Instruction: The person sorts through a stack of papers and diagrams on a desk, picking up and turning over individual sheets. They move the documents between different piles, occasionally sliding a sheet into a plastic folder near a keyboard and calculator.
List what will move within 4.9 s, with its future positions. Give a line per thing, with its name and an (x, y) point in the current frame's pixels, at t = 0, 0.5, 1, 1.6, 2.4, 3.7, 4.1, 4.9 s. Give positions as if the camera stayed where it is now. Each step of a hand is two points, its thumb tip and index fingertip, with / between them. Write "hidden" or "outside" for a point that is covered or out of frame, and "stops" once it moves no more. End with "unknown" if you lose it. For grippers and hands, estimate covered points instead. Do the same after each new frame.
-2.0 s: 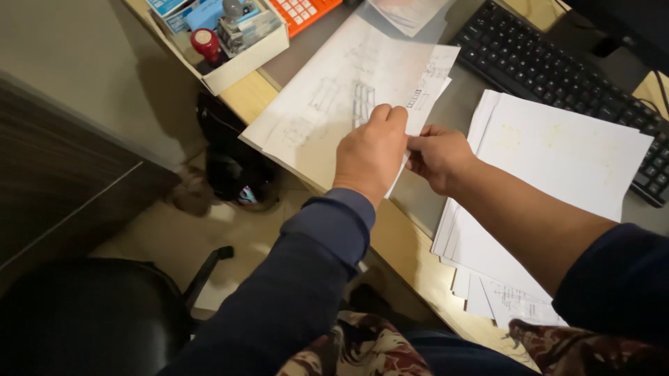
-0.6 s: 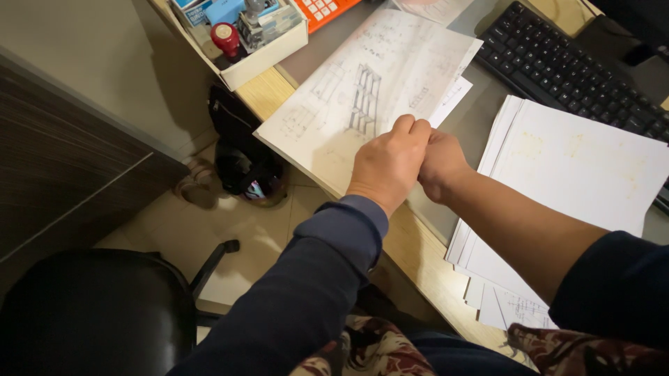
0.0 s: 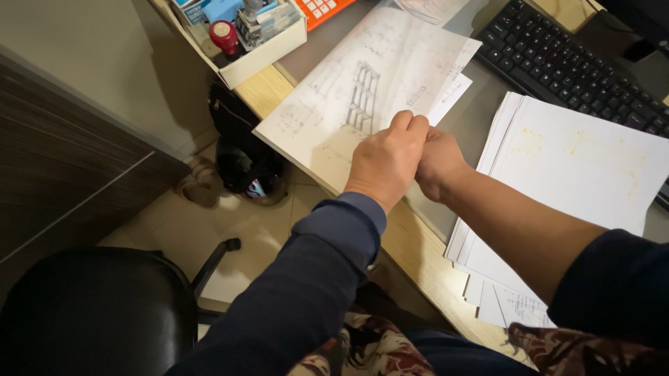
clear plastic folder: (366, 97) (363, 107) (376, 114) (376, 114) (376, 114) (376, 114) (367, 114) (371, 90)
sheet with rack sketch and faint notes: (365, 99) (362, 109) (371, 116) stops
white sheet with faint yellow sketches: (559, 193) (559, 193) (559, 193) (553, 214) (612, 178) (510, 155) (597, 107) (411, 98)
left hand: (411, 140)/(416, 136) (416, 151)/(415, 145) (499, 207)/(493, 196) (514, 217)/(500, 201) outside/(596, 139) (405, 162)/(397, 148) (411, 173)/(395, 159) (419, 130)/(418, 129)
right hand: (397, 139)/(396, 135) (425, 140)/(425, 146) (592, 215)/(615, 209) (582, 233)/(630, 223) (652, 119)/(631, 126) (539, 195)/(537, 198) (593, 173)/(593, 166) (435, 142)/(443, 131)

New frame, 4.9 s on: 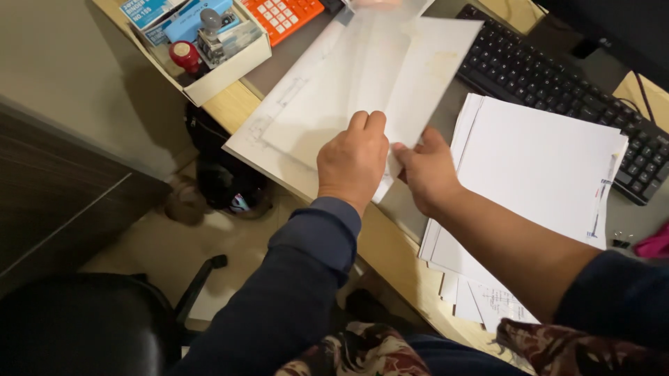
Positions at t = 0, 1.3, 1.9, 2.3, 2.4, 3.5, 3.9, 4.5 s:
clear plastic folder: (329, 99) (335, 104) (338, 118) stops
white sheet with faint yellow sketches: (371, 104) (335, 112) (332, 119) stops
white sheet with grid diagram: (528, 188) (528, 188) (528, 188) (528, 188) (528, 188) (580, 184) (572, 182) (541, 175)
left hand: (377, 134)/(376, 133) (385, 144)/(383, 143) (456, 195)/(448, 187) (477, 200)/(459, 182) (477, 201)/(458, 184) (558, 163)/(550, 177) (533, 158)/(532, 171) (507, 148)/(504, 153)
right hand: (397, 144)/(406, 134) (369, 161)/(369, 159) (513, 184)/(514, 181) (545, 226)/(580, 225) (544, 226)/(578, 222) (531, 187)/(547, 181) (526, 184)/(542, 176) (562, 185)/(567, 174)

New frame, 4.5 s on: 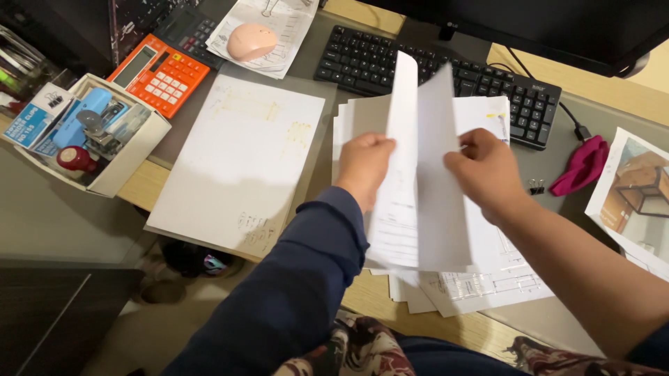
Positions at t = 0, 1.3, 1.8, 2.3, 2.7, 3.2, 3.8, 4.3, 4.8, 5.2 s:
clear plastic folder: (243, 162) (243, 162) (243, 162) (228, 155) (223, 152) (222, 153) (222, 152) (227, 157) (244, 159) (244, 159)
white sheet with grid diagram: (395, 167) (353, 147) (384, 118) (393, 116) (361, 120) (243, 155) (225, 157) (230, 162) stops
left hand: (393, 142)/(396, 146) (277, 174)/(271, 161) (310, 199)/(278, 183) (285, 176)/(279, 180) (277, 171)/(274, 175) (281, 165)/(276, 166) (284, 166)/(281, 164) (295, 176)/(288, 173) (403, 198)/(385, 191) (406, 197)/(386, 188)
right hand: (450, 160)/(454, 148) (413, 155)/(411, 153) (439, 139)/(439, 138) (443, 142)/(445, 136) (404, 144)/(409, 131) (309, 162)/(313, 144) (280, 172)/(282, 162) (314, 164)/(316, 145) (457, 178)/(480, 165) (460, 192)/(501, 170)

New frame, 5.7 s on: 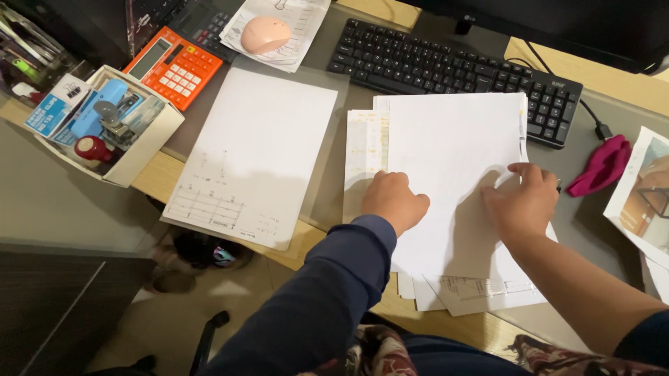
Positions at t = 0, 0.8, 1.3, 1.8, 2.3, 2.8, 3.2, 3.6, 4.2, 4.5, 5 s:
clear plastic folder: (257, 154) (257, 154) (257, 154) (257, 154) (257, 154) (240, 156) (221, 149) (218, 138) (217, 146) (218, 148) (246, 150)
sheet with shelf sketches and dense notes: (456, 184) (458, 183) (373, 148) (327, 156) (384, 122) (410, 124) (375, 112) (287, 128) (233, 146) (231, 149) (245, 154)
left hand: (419, 197)/(404, 196) (433, 193)/(405, 197) (362, 124)/(375, 124) (281, 154)/(286, 145) (303, 178)/(280, 170) (302, 179)/(296, 185) (284, 167)/(279, 168) (287, 163)/(283, 159) (285, 166)/(285, 159) (292, 168)/(291, 162) (367, 182)/(359, 176)
right hand: (488, 189)/(512, 171) (491, 167)/(512, 147) (371, 154)/(371, 145) (395, 153)/(404, 164) (443, 141)/(440, 142) (463, 154)/(460, 151) (419, 146)/(421, 137) (340, 147)/(340, 135) (291, 163)/(297, 151) (297, 163)/(304, 155) (418, 161)/(419, 153)

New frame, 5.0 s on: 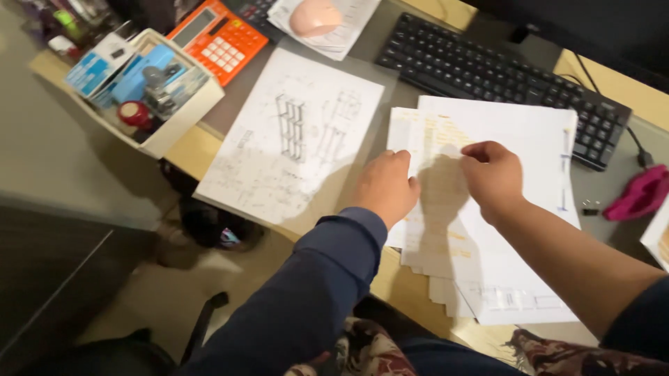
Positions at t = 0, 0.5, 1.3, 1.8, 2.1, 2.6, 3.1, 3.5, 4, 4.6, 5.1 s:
small pages with yellow handwriting: (434, 183) (434, 183) (417, 147) (406, 139) (387, 156) (389, 163) (418, 85) (405, 153) (385, 211) stops
SAMONO wooden shelf printout: hidden hidden hidden hidden hidden hidden hidden hidden (486, 181) (417, 184) (452, 184)
store photo printout: hidden hidden (505, 189) (505, 189) (505, 189) (505, 189) (505, 189) (522, 176) (457, 169) (364, 173) (413, 172)
left hand: (413, 178)/(404, 170) (424, 186)/(403, 172) (409, 123)/(411, 120) (366, 132)/(371, 121) (352, 153)/(352, 143) (355, 155)/(352, 135) (391, 114)/(393, 88) (451, 177)/(459, 158) (436, 109)/(445, 124) (370, 151)/(360, 160) (405, 137)/(406, 147)
right hand: (465, 163)/(465, 156) (485, 182)/(486, 179) (448, 143)/(426, 139) (463, 141)/(451, 149) (490, 170)/(503, 166) (506, 194)/(558, 178) (511, 190)/(566, 176) (547, 158)/(574, 150) (446, 144)/(455, 107) (418, 165)/(423, 163) (407, 160)/(413, 158)

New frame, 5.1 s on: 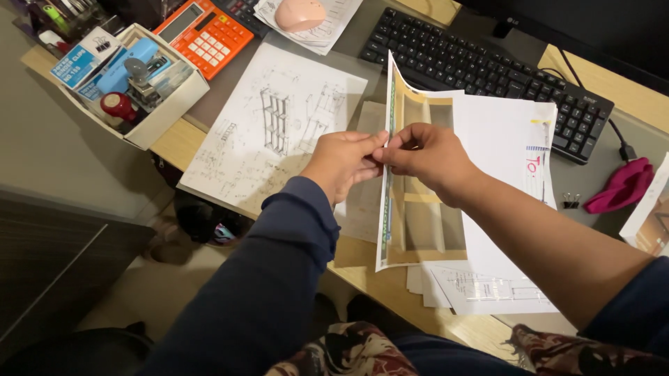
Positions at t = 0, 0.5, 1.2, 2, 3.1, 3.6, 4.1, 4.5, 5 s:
clear plastic folder: (277, 129) (277, 129) (277, 129) (277, 129) (277, 129) (277, 129) (270, 127) (249, 125) (230, 122)
SAMONO wooden shelf printout: (420, 178) (419, 177) (415, 145) (453, 200) (499, 214) stops
store photo printout: (386, 167) (375, 158) (352, 161) (371, 171) (367, 88) (432, 130) (459, 111) (365, 115) (272, 119)
left hand: (381, 133)/(384, 144) (375, 139)/(377, 144) (312, 131)/(308, 92) (339, 154)/(344, 129) (290, 68)/(287, 28) (335, 182)/(304, 154) (324, 152)/(316, 153) (322, 147)/(314, 149) (323, 141)/(317, 143)
right hand: (382, 155)/(390, 154) (393, 150)/(399, 144) (434, 122)/(448, 92) (432, 181)/(460, 148) (474, 87)/(438, 101) (480, 144)/(474, 141) (498, 136)/(495, 130) (403, 133)/(396, 126) (334, 139)/(331, 125)

